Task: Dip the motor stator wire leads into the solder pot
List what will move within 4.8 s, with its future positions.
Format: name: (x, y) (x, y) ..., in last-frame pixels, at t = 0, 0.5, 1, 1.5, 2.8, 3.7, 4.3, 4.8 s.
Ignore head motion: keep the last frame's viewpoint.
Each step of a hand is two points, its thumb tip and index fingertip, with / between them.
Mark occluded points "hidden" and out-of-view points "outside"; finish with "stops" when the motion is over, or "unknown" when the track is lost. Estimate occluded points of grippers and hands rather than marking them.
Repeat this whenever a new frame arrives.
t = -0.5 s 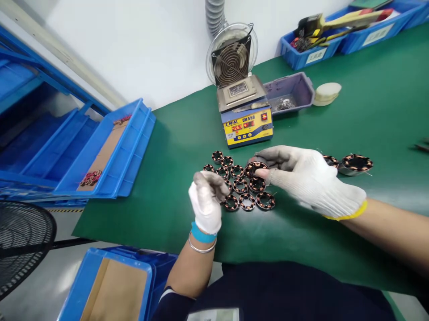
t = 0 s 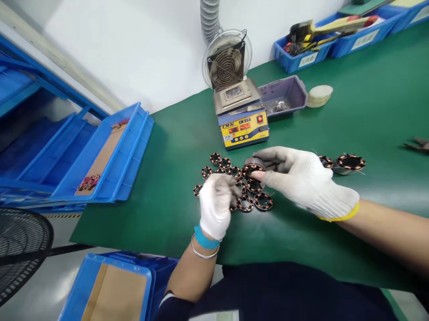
copper-wound motor stator: (253, 171) (242, 90) (227, 78) (225, 67) (232, 81) (229, 80) (243, 74) hidden
copper-wound motor stator: (263, 202) (250, 208) (257, 207) (249, 199) (255, 200) (263, 201) (267, 202) (267, 203)
left hand: (230, 174)/(233, 187) (267, 200)/(267, 199) (276, 203)/(272, 201) (268, 195)/(260, 182) (267, 192)/(251, 166) (278, 198)/(261, 176) (289, 226)/(266, 200) (272, 208)/(268, 206)
right hand: (245, 172)/(247, 160) (238, 94)/(252, 83) (225, 83)/(245, 79) (219, 77)/(240, 67) (231, 83)/(242, 78) (227, 83)/(244, 79) (243, 73)/(256, 74) unknown

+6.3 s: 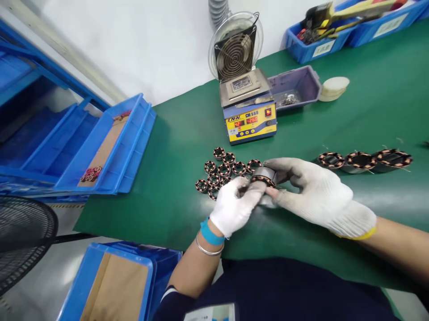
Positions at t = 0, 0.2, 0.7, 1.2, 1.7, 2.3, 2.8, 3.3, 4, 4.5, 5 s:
copper-wound motor stator: (263, 178) (265, 177) (263, 176) (251, 62) (242, 74) (231, 112) (215, 170) (243, 68) (237, 48) (270, 54) (244, 63)
left hand: (263, 180)/(254, 193) (229, 180)/(232, 196) (236, 178)/(232, 193) (254, 183)/(253, 197) (237, 175)/(249, 190) (229, 171)/(229, 168) (232, 174)/(227, 161) (252, 180)/(239, 165) (247, 176)/(239, 168) (248, 178)/(239, 168) (250, 180)/(241, 170)
right hand: (262, 184)/(260, 163) (263, 183)/(263, 162) (261, 180)/(260, 160) (249, 70)/(261, 59) (239, 77)/(249, 66) unknown

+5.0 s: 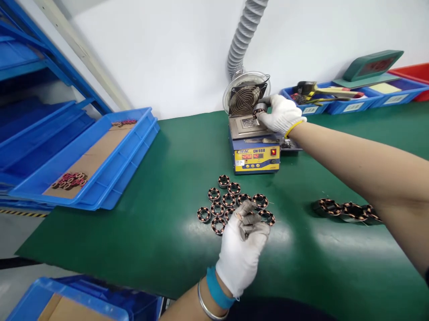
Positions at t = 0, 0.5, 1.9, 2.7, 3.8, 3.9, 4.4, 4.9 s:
copper-wound motor stator: (261, 109) (258, 112) hidden (396, 220) stops
copper-wound motor stator: (265, 218) (265, 218) (279, 234) (265, 217) (266, 200) (271, 174) (242, 148) (241, 147)
left hand: (271, 223)/(254, 206) (274, 222)/(258, 213) (288, 245)/(287, 241) (263, 232)/(260, 240) (222, 215)/(222, 232) (222, 217)/(226, 227) (221, 202)/(223, 197) (254, 227)/(251, 240)
right hand: (257, 111)/(261, 103) (254, 109)/(262, 104) (347, 209)/(336, 192) (268, 219)/(255, 196) (264, 202)/(260, 184) (267, 179)/(267, 161) (238, 151)/(236, 137) (241, 150)/(239, 134)

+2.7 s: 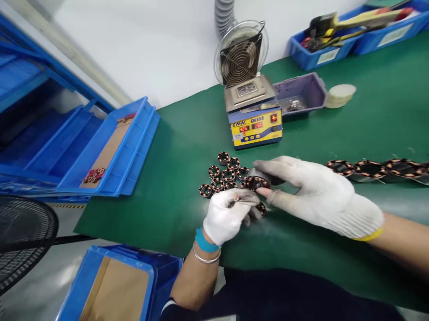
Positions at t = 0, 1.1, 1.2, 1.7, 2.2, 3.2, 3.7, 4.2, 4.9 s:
copper-wound motor stator: (256, 185) (260, 169) (265, 142) (231, 120) (230, 119) (242, 71) (220, 155) (229, 158) (240, 80)
left hand: (254, 198)/(253, 206) (206, 185)/(213, 201) (205, 186)/(216, 197) (208, 175)/(217, 171) (233, 191)/(240, 205) (238, 180)/(242, 189) (237, 172)/(224, 169) (233, 178)/(225, 169) (271, 206)/(254, 190)
right hand: (259, 186)/(249, 167) (257, 171)/(255, 155) (259, 147)/(262, 129) (228, 123)/(227, 109) (231, 122)/(230, 105) (238, 80)/(245, 66) (219, 153)/(222, 136) (227, 159)/(226, 152) (236, 81)/(246, 74)

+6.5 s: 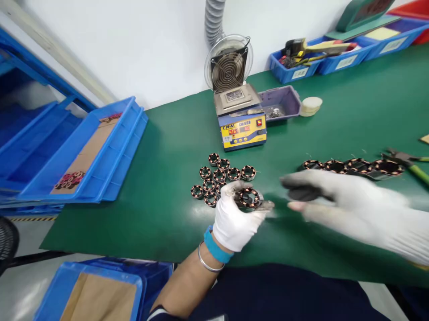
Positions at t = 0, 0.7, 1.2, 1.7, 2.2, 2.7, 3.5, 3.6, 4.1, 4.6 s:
copper-wound motor stator: (248, 199) (240, 185) (244, 179) (244, 179) (238, 121) (234, 80) (222, 154) (219, 172) (239, 98) (236, 85)
left hand: (269, 204)/(244, 183) (245, 195)/(233, 169) (208, 181)/(221, 189) (187, 177)/(207, 192) (226, 183)/(241, 193) (221, 180)/(238, 187) (227, 174)/(218, 168) (224, 175)/(216, 167) (246, 191)/(236, 174) (250, 199)/(243, 186)

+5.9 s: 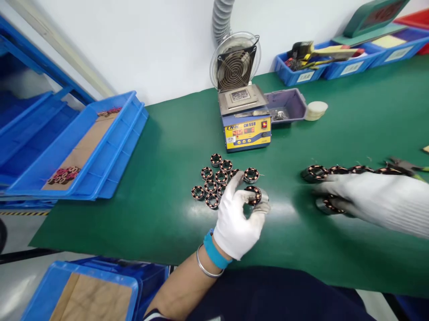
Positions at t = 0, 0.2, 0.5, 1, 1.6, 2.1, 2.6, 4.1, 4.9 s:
copper-wound motor stator: (252, 195) (256, 197) (248, 204) (262, 189) (262, 185) (261, 185) (264, 190) (266, 130) (243, 83)
left hand: (259, 204)/(261, 201) (261, 208)/(264, 203) (261, 208)/(240, 180) (246, 204)/(250, 206) (228, 184)/(229, 189) (265, 204)/(265, 199) (287, 225)/(270, 212) (251, 205)/(256, 215) (222, 180)/(236, 190)

